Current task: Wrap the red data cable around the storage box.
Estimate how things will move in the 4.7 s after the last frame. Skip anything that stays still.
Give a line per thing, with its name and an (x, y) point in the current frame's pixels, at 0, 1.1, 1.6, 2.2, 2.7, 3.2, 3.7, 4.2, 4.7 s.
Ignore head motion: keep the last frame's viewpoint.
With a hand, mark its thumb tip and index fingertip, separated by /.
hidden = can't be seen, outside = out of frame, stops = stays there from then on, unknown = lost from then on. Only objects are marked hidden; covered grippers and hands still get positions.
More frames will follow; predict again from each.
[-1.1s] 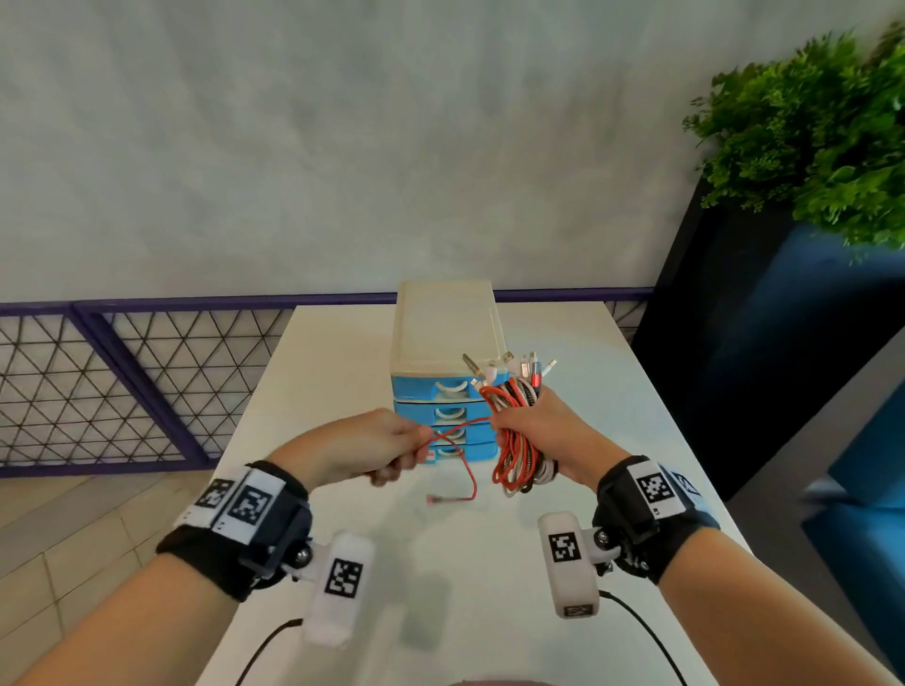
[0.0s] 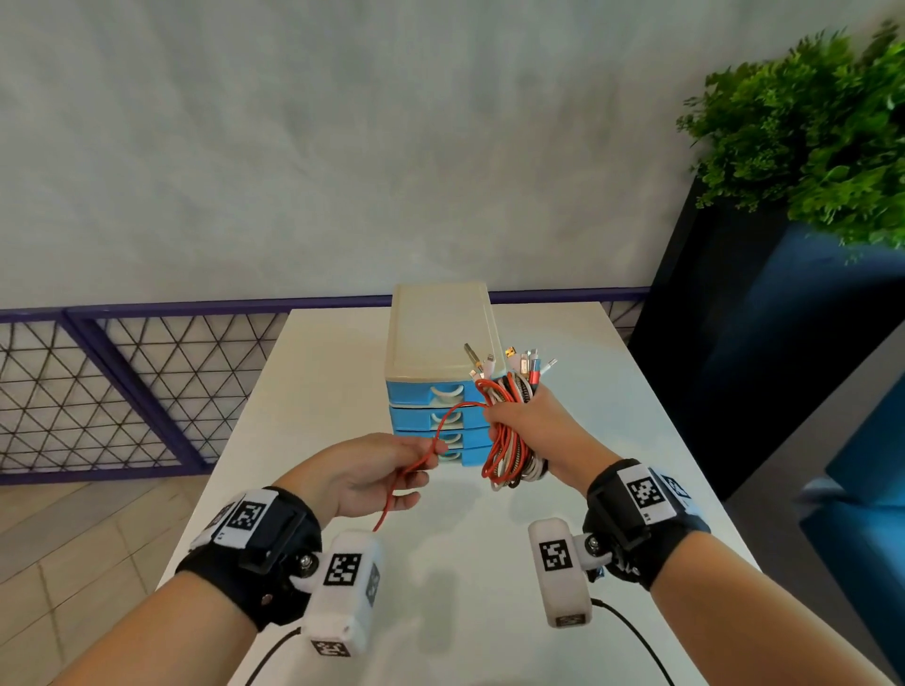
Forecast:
bundle of red, white and black data cables: (512, 424) (505, 417) (517, 432) (528, 429) (491, 442) (546, 407) (484, 451) (480, 501) (483, 507)
left hand: (430, 445)/(446, 449) (459, 422)/(452, 456) (435, 461)/(435, 472) (419, 423)/(422, 445) (489, 439)/(487, 453) (421, 498)/(420, 520) (456, 421)/(433, 395) (432, 486)/(474, 416) (452, 488)/(445, 470)
right hand: (486, 414)/(484, 407) (489, 399)/(486, 399) (485, 413)/(483, 412) (505, 414)/(503, 410) (450, 404)/(451, 424) (525, 386)/(524, 388) (458, 434)/(448, 427) (437, 489)/(435, 493) (433, 503)/(450, 494)

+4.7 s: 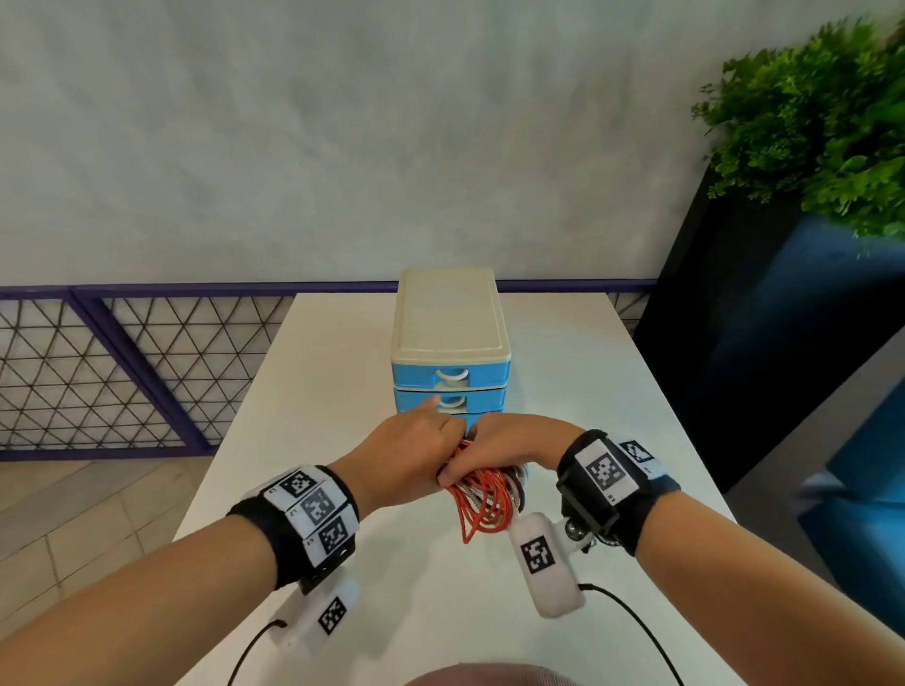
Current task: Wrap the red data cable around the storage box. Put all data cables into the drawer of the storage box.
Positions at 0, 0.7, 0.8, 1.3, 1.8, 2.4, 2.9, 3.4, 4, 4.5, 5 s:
bundle of red, white and black data cables: (485, 488) (450, 453) (450, 450) (434, 394) (451, 403) (467, 390) (441, 388) (431, 380) (442, 393) (435, 397) hidden
left hand: (455, 469)/(448, 451) (430, 478)/(439, 465) (430, 475)/(440, 461) (404, 342)/(415, 351) (411, 383)/(419, 355) (416, 432)/(419, 357) (416, 427)/(442, 366) (419, 422)/(439, 358) (419, 421)/(417, 342) (429, 431)/(426, 347) (421, 386)/(413, 356)
right hand: (436, 483)/(453, 475) (455, 462)/(457, 436) (456, 458)/(457, 435) (453, 404)/(444, 378) (481, 429)/(471, 417) (508, 399)/(512, 401) (454, 403)/(460, 390) (435, 403)/(446, 383) (476, 428)/(437, 400) (432, 373)/(419, 373) (472, 353)/(466, 350)

